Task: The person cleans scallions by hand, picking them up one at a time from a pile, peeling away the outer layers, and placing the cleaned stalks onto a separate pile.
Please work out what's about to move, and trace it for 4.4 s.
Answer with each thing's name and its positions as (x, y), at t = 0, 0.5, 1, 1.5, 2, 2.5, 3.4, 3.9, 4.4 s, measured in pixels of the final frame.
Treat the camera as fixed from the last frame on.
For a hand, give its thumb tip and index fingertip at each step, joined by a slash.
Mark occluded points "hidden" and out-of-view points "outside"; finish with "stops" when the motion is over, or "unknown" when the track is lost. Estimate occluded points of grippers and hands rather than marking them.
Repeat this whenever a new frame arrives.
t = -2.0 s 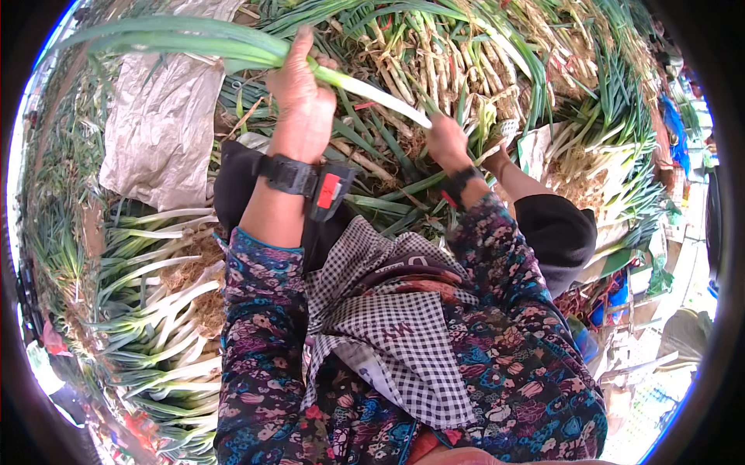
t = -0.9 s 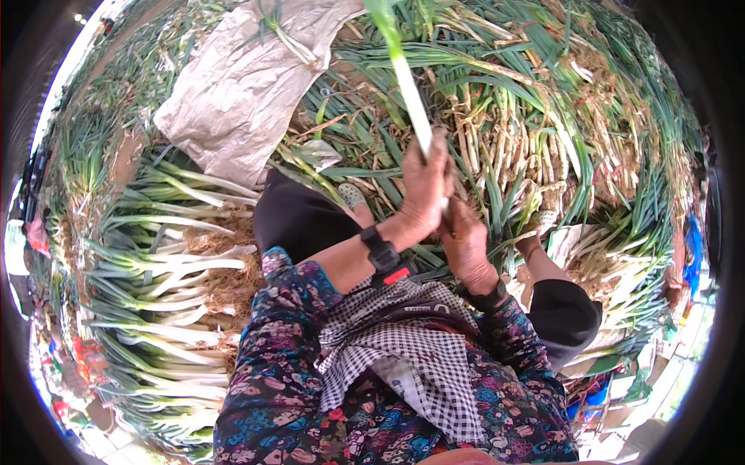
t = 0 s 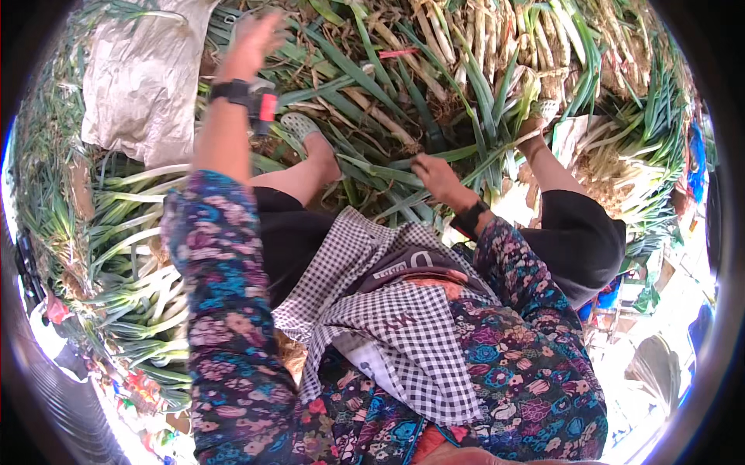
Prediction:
thick scallion: (349, 93) (344, 89) (390, 67) (503, 1) outside (549, 6) outside outside outside
left hand: (277, 12)/(281, 14) (359, 104)/(361, 108) (381, 58)/(391, 59) (513, 5)/outside (527, 6)/outside (472, 227)/(486, 194) (603, 16)/outside (554, 201)/(547, 170) (485, 17)/outside
right hand: (414, 168)/(413, 164) (393, 147)/(403, 146) (427, 206)/(430, 207) (482, 215)/(478, 196) (481, 180)/(476, 166) (510, 198)/(506, 182) (498, 165)/(508, 154) (486, 159)/(496, 142) (518, 158)/(526, 149)

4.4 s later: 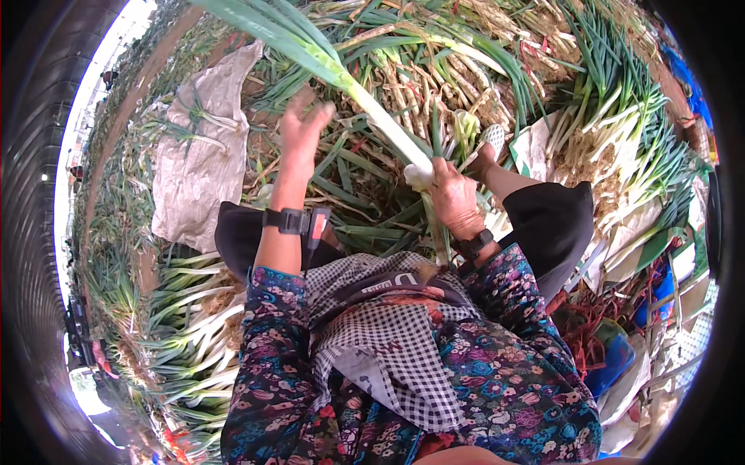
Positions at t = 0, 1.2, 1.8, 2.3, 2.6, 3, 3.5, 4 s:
thick scallion: (349, 85) (345, 71) (361, 90) (375, 78) (344, 83) (352, 78) stops
left hand: (332, 105)/(314, 92) (335, 72)/(320, 66) (346, 99)/(342, 98) (335, 129)/(317, 119) (365, 101)/(344, 86) (376, 112)/(359, 107) (379, 118)/(368, 117) (359, 152)/(359, 147)
right hand: (436, 181)/(437, 170) (402, 195)/(408, 183) (396, 189)/(396, 187) (408, 180)/(416, 166) (407, 185)/(417, 168) (412, 189)/(414, 179) (409, 189)/(415, 177) (406, 195)/(402, 178)

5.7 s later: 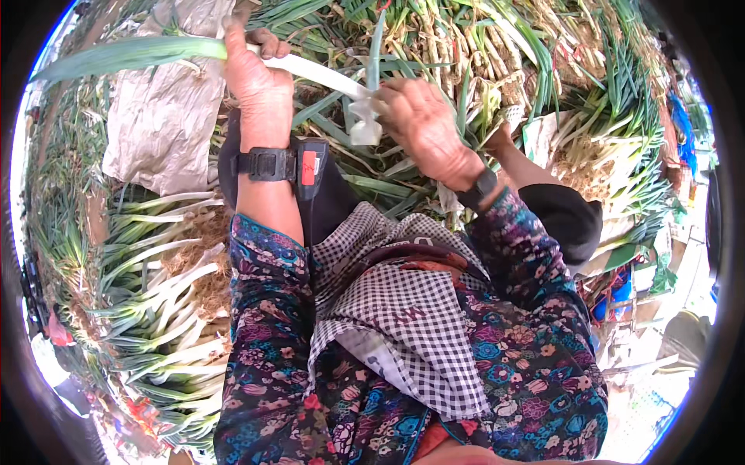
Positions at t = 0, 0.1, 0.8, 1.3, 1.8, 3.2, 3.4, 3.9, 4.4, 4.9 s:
thick scallion: (239, 52) (244, 54) (290, 65) (216, 71) (228, 76) (239, 54) (227, 58) (230, 64) (228, 63) (238, 68)
left hand: (227, 18)/(248, 12) (232, 21)/(256, 17) (288, 30)/(303, 34) (201, 39)/(215, 43) (211, 49)/(222, 52) (209, 38)/(239, 29) (194, 47)/(223, 37) (189, 53)/(218, 35) (184, 50)/(218, 29) (178, 51)/(229, 23)
right hand: (393, 113)/(389, 93) (379, 123)/(364, 101) (442, 186)/(437, 180) (467, 185)/(465, 177) (397, 116)/(403, 101) (391, 167)/(393, 158) (410, 172)/(417, 161) (416, 151)/(413, 141) (398, 156)/(393, 161) (417, 149)/(412, 157)

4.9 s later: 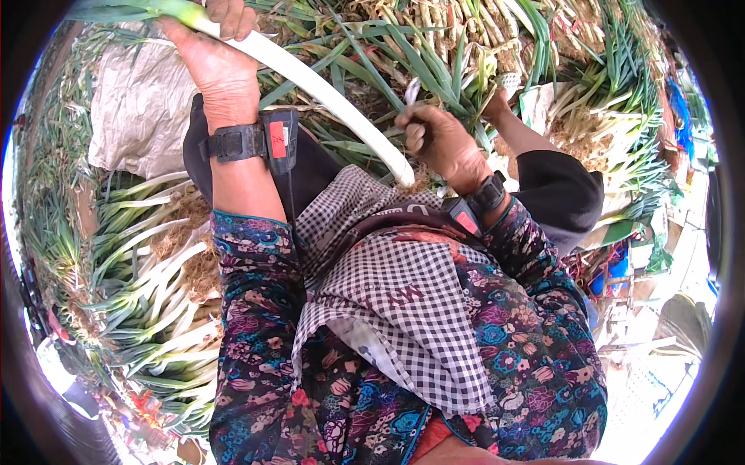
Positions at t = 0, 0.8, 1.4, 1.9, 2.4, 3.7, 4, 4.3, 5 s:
thick scallion: (218, 29) (226, 29) (100, 187) hidden hidden hidden hidden hidden hidden
slender scallion: hidden hidden hidden hidden hidden (324, 117) (346, 83) (392, 36) outside
left hand: (153, 18)/outside (204, 19)/(235, 22) (101, 198)/(94, 189) (170, 12)/(173, 14) (184, 4)/(197, 8) (113, 54)/(121, 48) (99, 81)/(105, 77) (181, 17)/(190, 15) outside
right hand: (414, 111)/(409, 120) (457, 148)/(457, 147) (452, 160)/(451, 151) (400, 148)/(404, 145) (330, 143)/(325, 141) (398, 141)/(397, 131) (429, 89)/(427, 87) (481, 74)/(479, 72) (430, 45)/(427, 31)

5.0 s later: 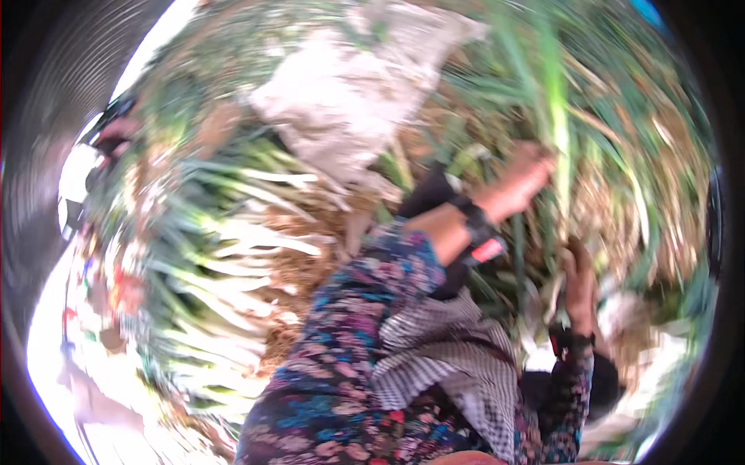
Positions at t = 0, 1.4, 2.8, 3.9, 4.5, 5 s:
slender scallion: (561, 139) (557, 176) (500, 95) (553, 140) (542, 137) (535, 129)
left hand: (558, 155)/(561, 161) (561, 173)/(564, 166) (504, 95)/(494, 87) (553, 158)/(553, 141) (540, 137)/(544, 115) (533, 118)/(536, 107)
right hand: (565, 252)/(569, 238) (531, 278)/(533, 275) (522, 318)/(517, 309) (552, 159)/(557, 148) (601, 246)/(604, 235) (552, 202)/(550, 201)

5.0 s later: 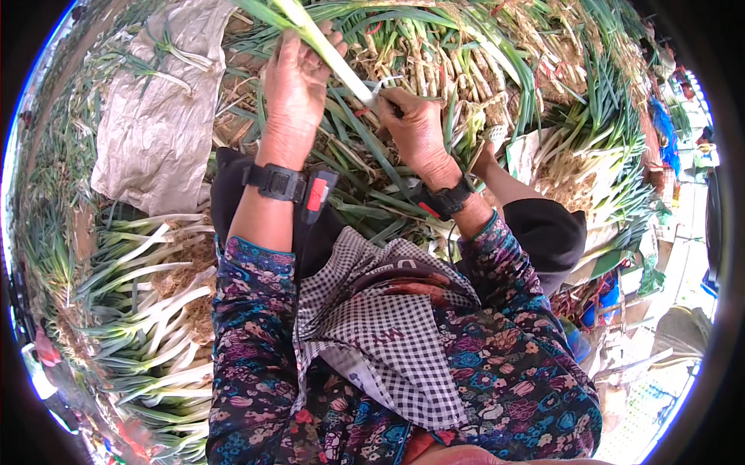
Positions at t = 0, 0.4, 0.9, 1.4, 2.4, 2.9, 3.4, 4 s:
slender scallion: (317, 41) (297, 49) (261, 50) (281, 54) (270, 55) (271, 57) (249, 64) (269, 58)
left hand: (304, 32)/(307, 19) (267, 31)/(287, 19) (221, 28)/(249, 12) (241, 26)/(265, 17) (236, 25)/(256, 11) (237, 29)/(254, 14) (198, 40)/(225, 15) (247, 27)/(253, 27)
right hand: (381, 101)/(379, 100) (361, 101)/(360, 102) (422, 148)/(429, 141) (353, 128)/(360, 115) (364, 127)/(370, 123) (366, 127)/(368, 120) (412, 162)/(415, 162) (373, 134)/(380, 117)

